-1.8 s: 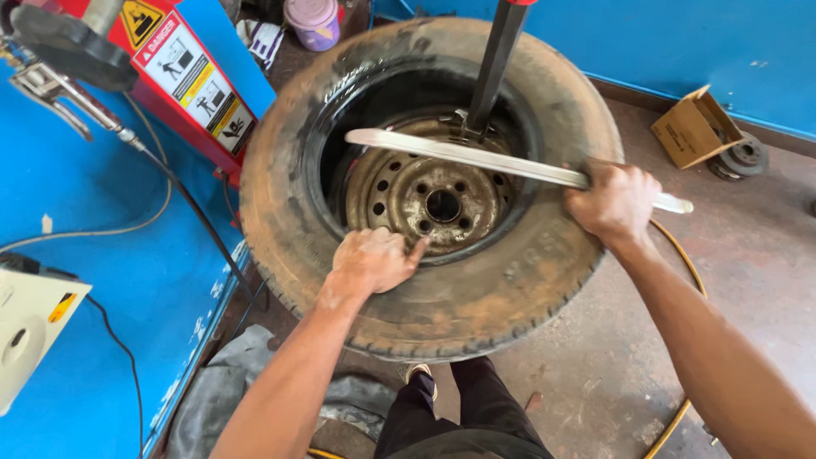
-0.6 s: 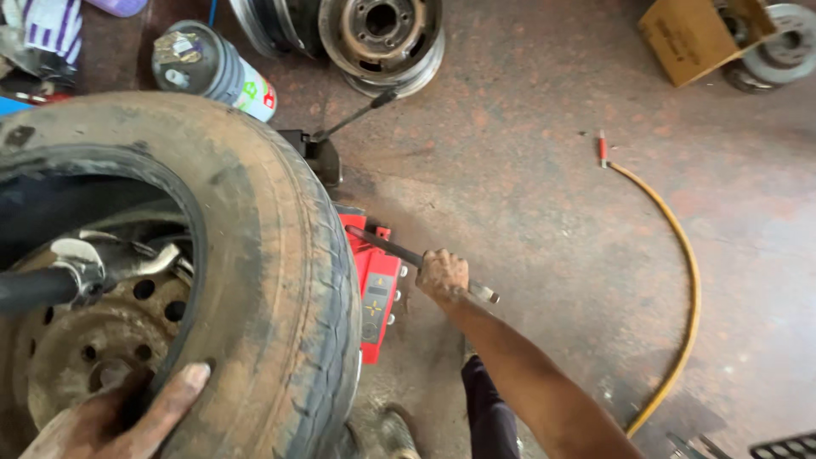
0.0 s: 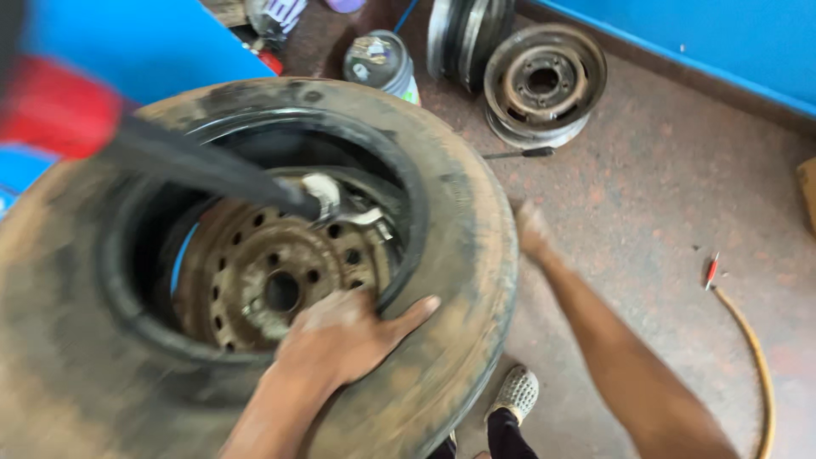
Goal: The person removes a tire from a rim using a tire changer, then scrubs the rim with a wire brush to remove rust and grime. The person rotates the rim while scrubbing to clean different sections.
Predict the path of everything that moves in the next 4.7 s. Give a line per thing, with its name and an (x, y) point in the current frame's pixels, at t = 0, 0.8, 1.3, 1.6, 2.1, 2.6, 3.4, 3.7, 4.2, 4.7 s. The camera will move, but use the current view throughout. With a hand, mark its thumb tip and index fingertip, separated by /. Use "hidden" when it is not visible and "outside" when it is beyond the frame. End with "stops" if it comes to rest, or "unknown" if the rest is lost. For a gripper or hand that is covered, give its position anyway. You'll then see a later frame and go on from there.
worn dusty tire: (255, 261) (240, 327) (275, 352) (243, 309) (428, 369) (696, 452) (675, 351) stops
rusty steel wheel rim with round holes: (283, 283) (283, 283) (283, 283) (283, 283) (283, 283) (283, 283) (265, 299) (274, 302) (276, 314) (331, 221)
tire changer mounting arm with demount head: (204, 166) (156, 79) (89, 71) hidden hidden hidden hidden hidden hidden hidden
left hand: (430, 310)/(361, 327) (270, 424)/(269, 383) (356, 430)/(342, 393) (318, 423)/(307, 392) outside/(462, 440) (663, 457)/(658, 447) (325, 326)/(261, 307) (355, 333)/(303, 314) (363, 322)/(295, 295) (407, 284)/(327, 258)
right hand: (514, 218)/(517, 216) (14, 82)/(103, 73) (277, 238)/(298, 202) (412, 350)/(432, 341) outside outside (703, 352)/(701, 353) (671, 334)/(673, 337) (593, 429)/(578, 415) (363, 409)/(398, 380)

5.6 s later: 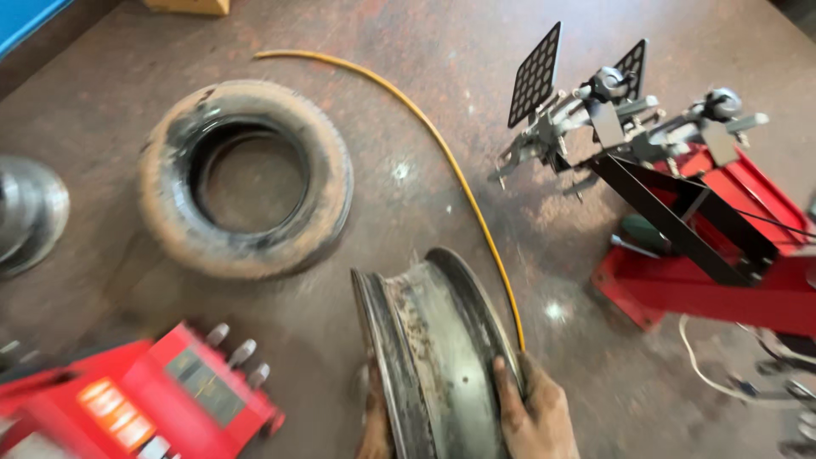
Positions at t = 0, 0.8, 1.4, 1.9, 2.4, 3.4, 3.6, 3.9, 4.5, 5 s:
rusty steel wheel rim with round holes: (436, 363) (484, 265) (491, 240) (500, 244) (509, 246) (514, 253) (504, 246) (506, 234) (461, 299) (453, 303)
reddish-brown abrasive scrubbing pad: hidden (471, 352) (449, 362) (460, 362) (523, 303) (505, 285) (527, 260) (553, 279) (536, 325) (533, 349)
left hand: (391, 291)/(396, 296) (430, 221)/(446, 222) (465, 185)/(446, 181) (479, 192)/(455, 173) (486, 184)/(477, 164) (487, 195)/(473, 173) (480, 185)/(459, 173) (474, 187)/(458, 184) (406, 284)/(397, 289) (398, 288)/(366, 260)
right hand: (499, 354)/(509, 353) (514, 211)/(516, 204) (437, 371)/(446, 346) (458, 365)/(457, 351) (514, 281)/(513, 263) (499, 263)/(507, 268) (522, 236)/(529, 242) (538, 247)/(544, 246) (506, 305)/(505, 295) (508, 326)/(509, 312)

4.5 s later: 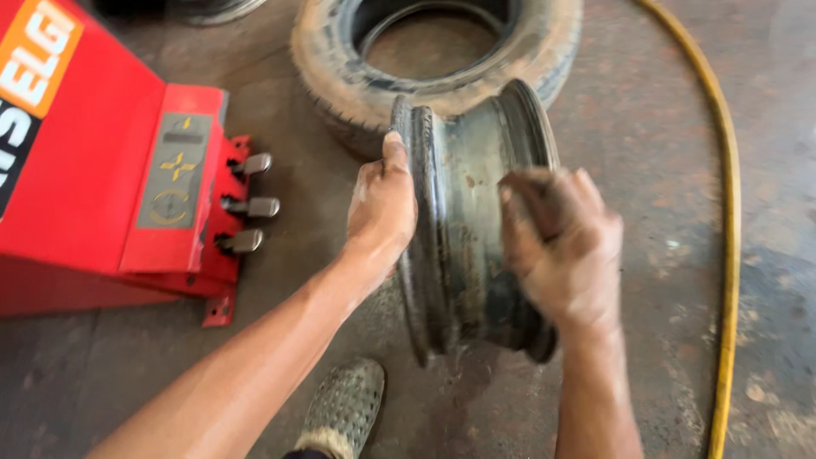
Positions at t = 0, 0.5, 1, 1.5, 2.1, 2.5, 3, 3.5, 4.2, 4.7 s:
rusty steel wheel rim with round holes: (474, 223) (456, 209) (488, 212) (484, 210) (482, 218) (482, 213) (488, 213) (485, 198) (491, 213) (484, 199)
reddish-brown abrasive scrubbing pad: (535, 204) (498, 225) (435, 304) (413, 257) (406, 117) (405, 117) (421, 183) (407, 262) (416, 212) (415, 239)
left hand: (395, 136)/(397, 170) (373, 118)/(367, 95) (422, 127)/(386, 91) (402, 116)/(403, 86) (406, 134)/(410, 109) (410, 133)/(409, 102) (408, 112)/(416, 85) (407, 103)/(415, 73) (408, 109)/(415, 76) (403, 111)/(412, 77)
right hand: (509, 186)/(518, 176) (491, 207)/(504, 186) (444, 262)/(458, 249) (442, 227)/(456, 208) (430, 123)/(444, 107) (433, 126)/(445, 101) (440, 163)/(452, 142) (443, 229)/(451, 207) (438, 178)/(444, 160) (440, 206)/(456, 184)

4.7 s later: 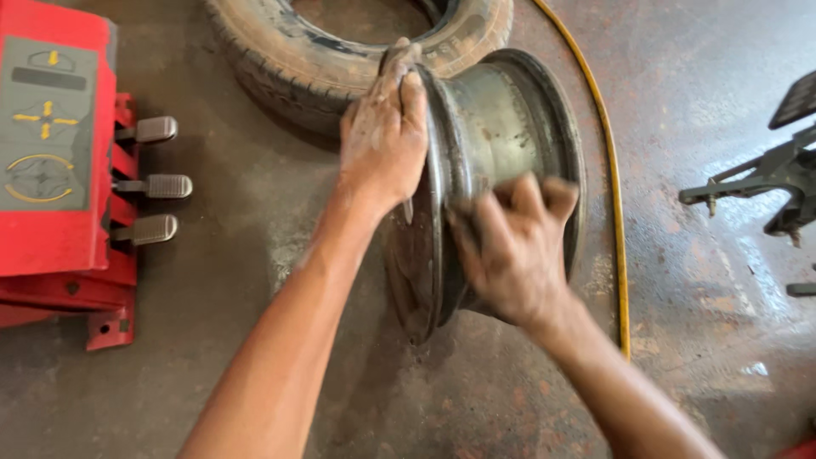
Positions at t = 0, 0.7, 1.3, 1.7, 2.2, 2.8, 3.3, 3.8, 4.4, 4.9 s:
rusty steel wheel rim with round holes: (482, 191) (481, 205) (486, 210) (490, 211) (492, 207) (489, 199) (495, 210) (490, 211) (486, 195) (486, 195)
reddish-brown abrasive scrubbing pad: (465, 223) (468, 160) (471, 150) (474, 145) (447, 71) (477, 249) (465, 110) (475, 150) (479, 189) (451, 73)
left hand: (408, 84)/(408, 52) (417, 96)/(411, 60) (426, 121)/(414, 77) (430, 133)/(420, 85) (425, 127)/(413, 85) (423, 101)/(414, 62) (428, 106)/(418, 67) (430, 104)/(415, 64) (427, 82)/(417, 50) (423, 94)/(407, 58)
right hand: (449, 194)/(465, 172) (451, 167)/(462, 140) (455, 148)/(470, 143) (459, 148)/(480, 146) (440, 94)/(454, 87) (458, 218)/(470, 201) (461, 125)/(473, 120) (457, 133)/(470, 118) (464, 175)/(482, 147) (453, 106)/(467, 89)

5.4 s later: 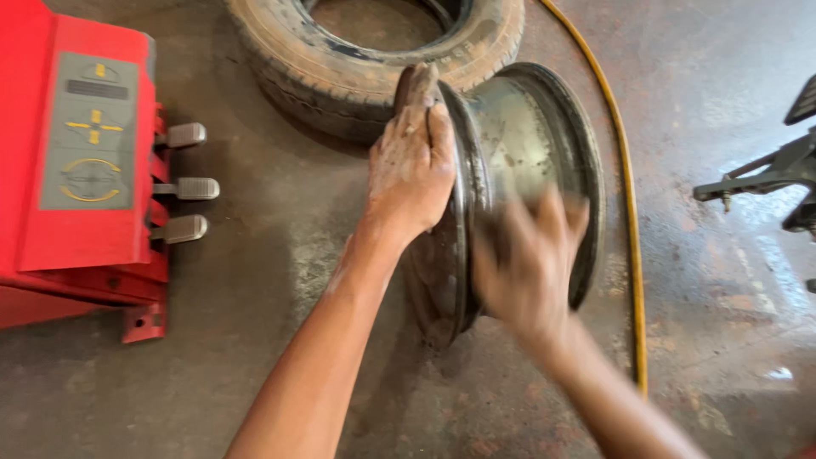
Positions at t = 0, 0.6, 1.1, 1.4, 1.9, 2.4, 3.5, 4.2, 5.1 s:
rusty steel wheel rim with round holes: (497, 201) (502, 195) (501, 208) (506, 186) (507, 200) (509, 199) (508, 190) (500, 205) (513, 212)
reddish-brown abrasive scrubbing pad: (492, 236) (468, 76) (483, 132) (465, 71) (493, 175) (497, 182) (501, 196) (487, 236) (489, 123)
left hand: (442, 105)/(428, 60) (436, 106)/(423, 71) (438, 111)/(420, 72) (443, 105)/(423, 77) (444, 108)/(425, 70) (449, 113)/(431, 74) (443, 101)/(419, 65) (437, 112)/(414, 75) (451, 115)/(425, 81)
right hand: (474, 197)/(484, 187) (463, 99)/(469, 93) (466, 130)/(475, 117) (467, 104)/(480, 89) (479, 147)/(487, 128) (481, 163)/(495, 151) (482, 183)/(495, 160) (471, 202)/(478, 190) (481, 136)/(492, 131)

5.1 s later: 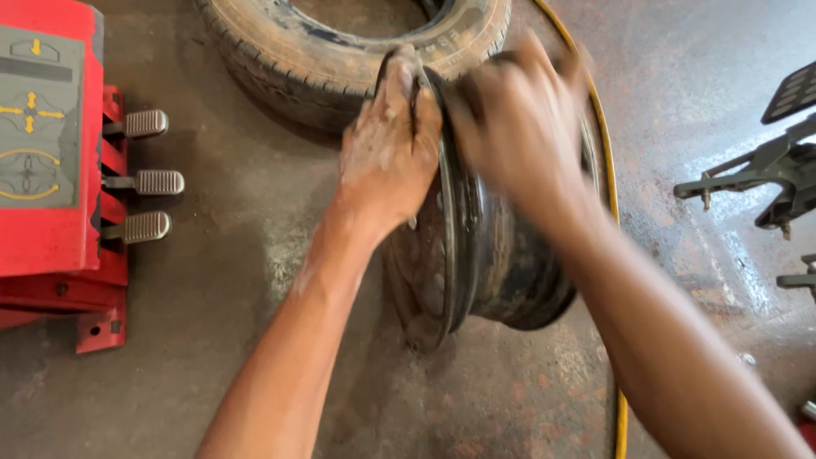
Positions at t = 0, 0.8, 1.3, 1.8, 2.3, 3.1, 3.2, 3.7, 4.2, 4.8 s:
rusty steel wheel rim with round holes: (490, 198) (492, 194) (492, 205) (488, 180) (488, 191) (497, 217) (493, 214) (486, 210) (487, 214) (482, 210)
reddish-brown abrasive scrubbing pad: (465, 99) (459, 96) (472, 116) (581, 66) (607, 116) (483, 257) (474, 147) (451, 89) (474, 257) (462, 119)
left hand: (424, 89)/(397, 50) (419, 91)/(386, 59) (429, 125)/(416, 86) (448, 283)/(402, 242) (442, 294)/(430, 293) (427, 93)/(414, 51) (423, 99)/(413, 53) (414, 91)/(396, 53) (411, 89)/(398, 47) (409, 77)/(401, 40)
right hand: (456, 113)/(469, 108) (454, 124)/(466, 114) (449, 111)/(455, 100) (564, 58)/(562, 59) (609, 90)/(615, 79) (465, 219)/(479, 181) (454, 157)/(461, 139) (452, 106)/(451, 90) (454, 214)/(453, 196) (454, 110)/(457, 97)

